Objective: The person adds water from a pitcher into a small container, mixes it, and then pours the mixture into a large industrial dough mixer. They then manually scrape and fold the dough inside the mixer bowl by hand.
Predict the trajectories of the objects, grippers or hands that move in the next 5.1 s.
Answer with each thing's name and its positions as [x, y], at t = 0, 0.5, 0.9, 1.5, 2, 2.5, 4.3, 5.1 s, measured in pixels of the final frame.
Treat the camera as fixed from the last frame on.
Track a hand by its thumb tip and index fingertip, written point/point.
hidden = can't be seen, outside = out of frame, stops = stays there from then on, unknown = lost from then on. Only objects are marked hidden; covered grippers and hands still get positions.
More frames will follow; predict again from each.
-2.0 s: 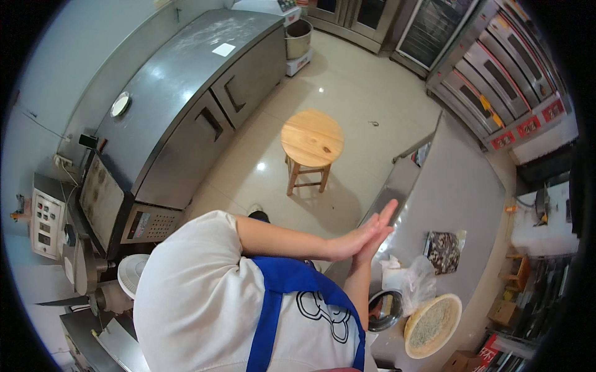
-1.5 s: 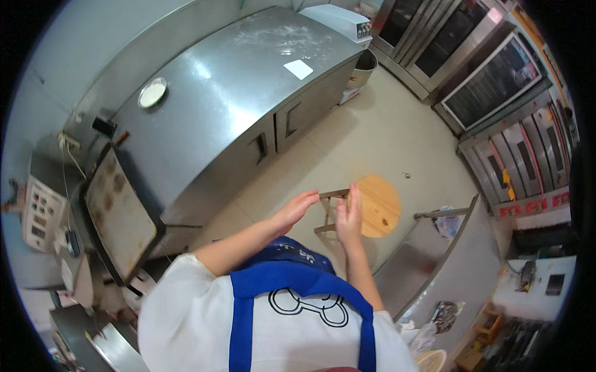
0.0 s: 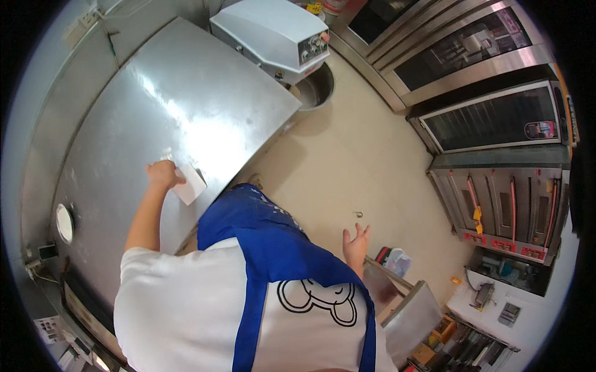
white plastic dough scraper: [188, 183] [257, 71] [299, 109] [365, 164] [368, 112] [398, 109] [390, 110] [386, 115]
left hand: [185, 187]/[172, 161] [248, 83]/[258, 81] [296, 123]/[288, 124] [375, 176]/[365, 180] [397, 217]/[395, 223] [376, 206]/[371, 211] [385, 207]/[379, 211] [391, 210]/[387, 212]
right hand: [346, 231]/[358, 223] [280, 129]/[271, 101] [312, 84]/[304, 85] [368, 157]/[358, 155] [371, 113]/[368, 109] [401, 110]/[400, 108] [394, 112]/[393, 110] [391, 115]/[389, 112]

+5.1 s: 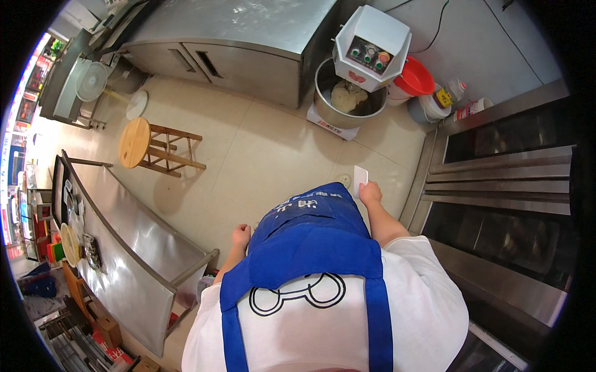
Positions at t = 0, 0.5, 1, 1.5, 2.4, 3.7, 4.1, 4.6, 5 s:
white plastic dough scraper: [360, 180] [365, 186] [366, 188] stops
right hand: [362, 185]/[367, 186] [366, 191]/[371, 192] [368, 192]/[372, 193] stops

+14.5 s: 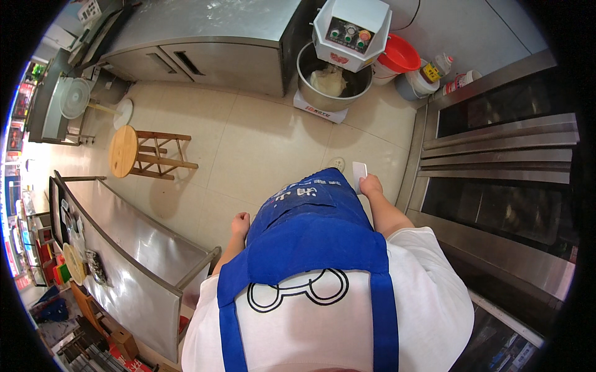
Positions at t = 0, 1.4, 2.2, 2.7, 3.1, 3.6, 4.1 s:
white plastic dough scraper: [359, 176] [360, 176] [374, 156] [352, 108] [337, 84] [329, 165] [317, 227]
left hand: [247, 214]/[246, 214] [248, 213]/[247, 214] [250, 207]/[249, 207] [266, 210]/[265, 213] [318, 233]/[318, 236] [321, 171]/[323, 171] [311, 231]/[312, 232]
right hand: [362, 179]/[366, 179] [363, 180]/[366, 180] [377, 163]/[382, 163] [357, 111]/[361, 110] [339, 88]/[343, 87] [328, 155]/[330, 157] [349, 122]/[349, 121]

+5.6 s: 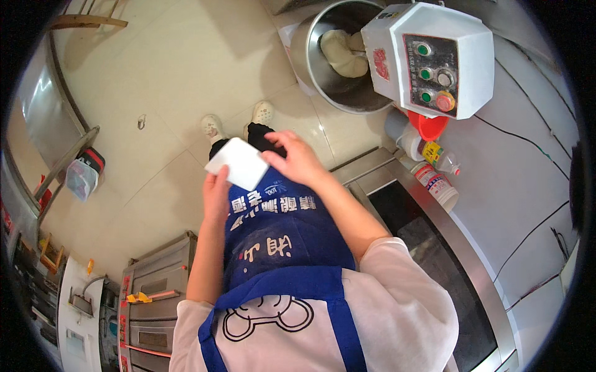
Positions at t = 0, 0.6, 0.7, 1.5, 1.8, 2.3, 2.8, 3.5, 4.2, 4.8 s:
white plastic dough scraper: [238, 164] [307, 126] [310, 122] [329, 28] [322, 31] [319, 37] [320, 43] [330, 61] [341, 83] [365, 65]
lump of pale dough: [344, 53] [344, 53] [344, 53] [344, 53] [344, 53] [344, 53] [344, 53] [336, 58] [327, 62] [326, 66]
left hand: [223, 168]/[226, 162] [250, 150]/[255, 145] [249, 149]/[254, 145] [250, 135]/[253, 132] [261, 132]/[264, 129] [274, 113]/[278, 110] [325, 72]/[328, 68] [325, 57]/[336, 44] [336, 63]/[331, 55] [348, 66]/[347, 60]
right hand: [269, 154]/[274, 139] [312, 126]/[317, 129] [317, 123]/[321, 127] [333, 37]/[332, 31] [326, 33]/[327, 36] [322, 39]/[329, 44] [321, 43]/[328, 51] [317, 69]/[319, 67] [345, 88]/[338, 74] [371, 76]/[368, 65]

